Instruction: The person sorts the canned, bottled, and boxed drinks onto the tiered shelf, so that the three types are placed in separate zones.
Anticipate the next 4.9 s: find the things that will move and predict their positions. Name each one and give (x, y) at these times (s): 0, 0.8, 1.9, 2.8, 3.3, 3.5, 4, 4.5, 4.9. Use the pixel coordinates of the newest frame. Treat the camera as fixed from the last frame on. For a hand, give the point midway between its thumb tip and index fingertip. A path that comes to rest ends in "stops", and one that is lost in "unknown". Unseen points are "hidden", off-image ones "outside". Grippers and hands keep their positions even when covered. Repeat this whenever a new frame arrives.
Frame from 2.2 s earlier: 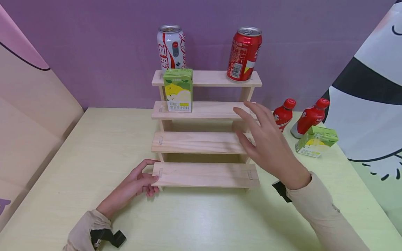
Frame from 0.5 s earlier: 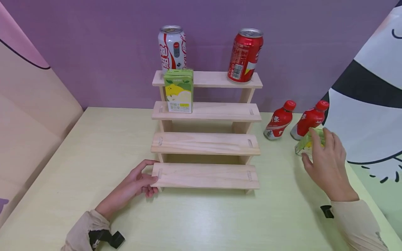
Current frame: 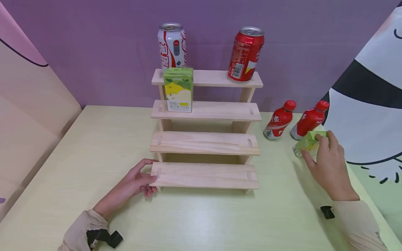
green pear juice box: (310, 143) (311, 145) (293, 137) (283, 110) (266, 104) (255, 100) (239, 91) stops
right hand: (314, 144) (320, 143) (301, 135) (296, 103) (281, 95) (268, 94) (251, 86) (242, 90) (244, 89)

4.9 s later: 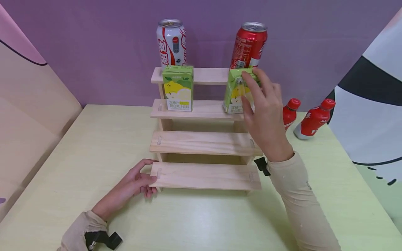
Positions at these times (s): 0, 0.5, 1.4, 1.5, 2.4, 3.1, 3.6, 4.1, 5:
small red bottle: (288, 116) (288, 116) (288, 116) (288, 116) (288, 116) (282, 120) (282, 117) (286, 114) (282, 103)
right hand: (246, 88) (248, 89) (261, 93) (264, 95) (277, 98) (286, 104) (287, 104) (291, 99) (288, 87)

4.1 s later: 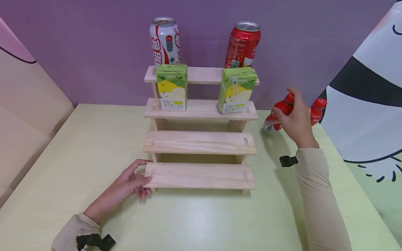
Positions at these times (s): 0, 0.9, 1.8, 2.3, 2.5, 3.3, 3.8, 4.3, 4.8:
small red bottle: (280, 113) (275, 102) (283, 113) (303, 118) (295, 121) (210, 126) (196, 119) (185, 122) (184, 123)
right hand: (285, 99) (281, 87) (290, 99) (307, 101) (300, 104) (215, 112) (197, 108) (184, 111) (184, 110)

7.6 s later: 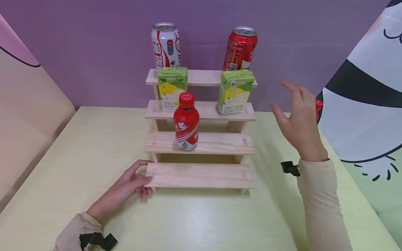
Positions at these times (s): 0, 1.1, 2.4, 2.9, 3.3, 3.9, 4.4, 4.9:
small red bottle: (318, 107) (301, 120) (301, 119) (296, 113) (294, 109) (292, 102) (287, 99) (281, 100)
right hand: (282, 95) (306, 107) (306, 107) (302, 101) (301, 98) (299, 92) (297, 89) (290, 91)

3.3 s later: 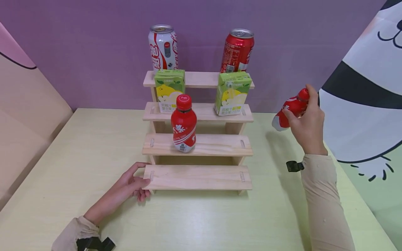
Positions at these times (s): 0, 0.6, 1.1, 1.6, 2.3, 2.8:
small red bottle: (291, 110) (289, 104) (284, 100) (278, 102) (270, 107) (246, 123)
right hand: (298, 99) (295, 93) (293, 91) (287, 92) (280, 100) (255, 116)

